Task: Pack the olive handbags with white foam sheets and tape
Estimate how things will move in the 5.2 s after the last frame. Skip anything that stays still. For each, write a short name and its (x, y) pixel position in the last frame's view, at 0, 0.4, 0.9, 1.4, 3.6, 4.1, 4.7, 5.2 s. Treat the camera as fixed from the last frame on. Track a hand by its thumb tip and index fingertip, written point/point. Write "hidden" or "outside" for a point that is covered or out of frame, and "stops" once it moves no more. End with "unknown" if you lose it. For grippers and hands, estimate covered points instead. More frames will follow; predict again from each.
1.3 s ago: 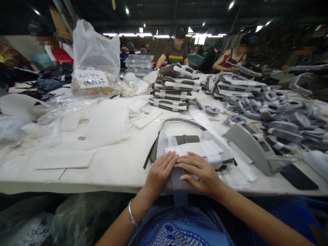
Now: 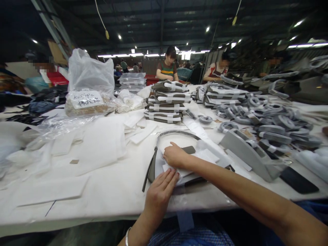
olive handbag with white foam wrapping: (188, 164) (186, 164) (191, 167) (190, 167) hidden hidden (183, 162) (181, 164)
thin white foam strip: (183, 208) (183, 208) (187, 220) (192, 232) hidden hidden (171, 163) (170, 168)
piece of clear tape: hidden hidden hidden hidden (254, 141) (297, 167) (270, 161) (169, 164)
right hand: (163, 157)/(166, 159) (191, 196)/(184, 179) (192, 217)/(182, 213) (202, 226)/(188, 226) (259, 142)/(266, 148) (307, 169)/(307, 178) (266, 178)/(257, 176) (173, 165)/(173, 165)

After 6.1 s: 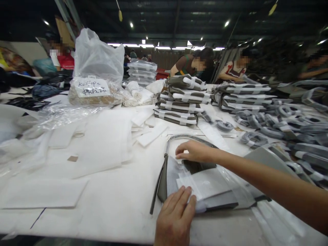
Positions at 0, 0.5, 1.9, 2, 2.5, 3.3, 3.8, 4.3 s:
olive handbag with white foam wrapping: (204, 183) (208, 184) (207, 189) (207, 190) (207, 189) (201, 186) stops
thin white foam strip: (189, 185) (189, 185) (191, 191) (191, 192) (191, 189) (187, 189) stops
left hand: (188, 209)/(196, 198) (188, 207)/(196, 196) (192, 212)/(198, 201) (192, 212)/(198, 201) (193, 216)/(199, 203) (185, 162)/(185, 157) (187, 164)/(186, 155) (187, 164)/(183, 154)
right hand: (177, 160)/(177, 157) (179, 166)/(181, 167) (187, 167)/(183, 172) (188, 166)/(182, 169) (201, 166)/(198, 156) (191, 161)/(190, 162) stops

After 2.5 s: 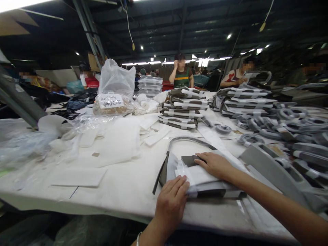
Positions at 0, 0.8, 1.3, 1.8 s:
left hand: (185, 195)/(190, 185) (182, 158)/(183, 153) (184, 159)/(184, 153) (183, 157)/(181, 151)
right hand: (195, 160)/(195, 154) (188, 156)/(187, 159) stops

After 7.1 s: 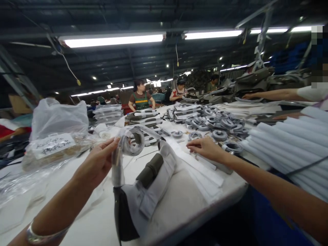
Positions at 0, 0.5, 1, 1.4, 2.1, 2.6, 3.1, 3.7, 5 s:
olive handbag with white foam wrapping: (146, 191) (140, 184) (135, 196) (131, 201) (130, 203) (131, 201) (126, 208) (127, 209) (130, 221)
coiled strap in white wrapping: (133, 141) (139, 149) (135, 150) (134, 150) (128, 148) (130, 149) (126, 150) (127, 152) (135, 153)
small brown cardboard strip: hidden hidden hidden (165, 155) (136, 151) (135, 151) (134, 150) hidden hidden
left hand: (124, 139)/(127, 137) (131, 148)/(133, 146) (127, 148)/(131, 148) (126, 148)/(133, 147) (131, 149)/(135, 153) (126, 148)/(120, 134) (122, 150)/(128, 142) (126, 154)/(127, 151) (125, 167)/(134, 159)
right hand: (190, 147)/(187, 147) (208, 165)/(207, 167) (198, 160)/(201, 161) (170, 154)/(173, 161) (136, 146)/(133, 150) (129, 143)/(130, 146) (137, 152)/(133, 147) (124, 152)/(128, 152) (130, 159)/(134, 161)

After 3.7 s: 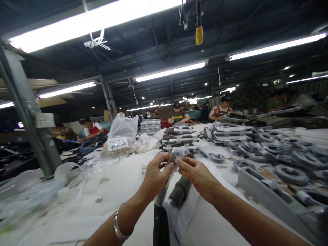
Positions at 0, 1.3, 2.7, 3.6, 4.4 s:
olive handbag with white foam wrapping: (175, 207) (178, 219) (182, 204) (184, 209) (175, 212)
coiled strap in white wrapping: (177, 161) (183, 163) (178, 162) (179, 163) (182, 165)
piece of clear tape: hidden hidden hidden (324, 220) (188, 176)
left hand: (177, 162)/(176, 160) (175, 172)/(182, 168) (179, 166)/(173, 162) (180, 166)/(173, 163) (181, 170)/(177, 167)
right hand: (177, 159)/(177, 161) (181, 166)/(180, 170) unknown

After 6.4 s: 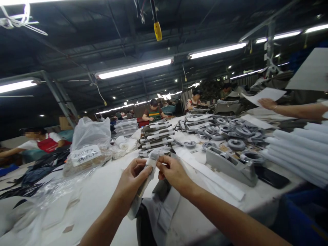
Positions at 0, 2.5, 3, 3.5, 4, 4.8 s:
olive handbag with white foam wrapping: (159, 208) (179, 181) (179, 181) (173, 176) (161, 167) (165, 164)
coiled strap in white wrapping: (154, 163) (167, 178) (167, 178) (166, 168) (165, 151) hidden
brown hang tag: hidden (223, 148) (222, 147) (206, 130) (192, 146) (197, 154)
right hand: (155, 162)/(154, 165) (220, 141)/(222, 141) (218, 142)/(220, 141) (207, 123)/(208, 127) (194, 135)/(193, 137) (211, 158)/(202, 146)

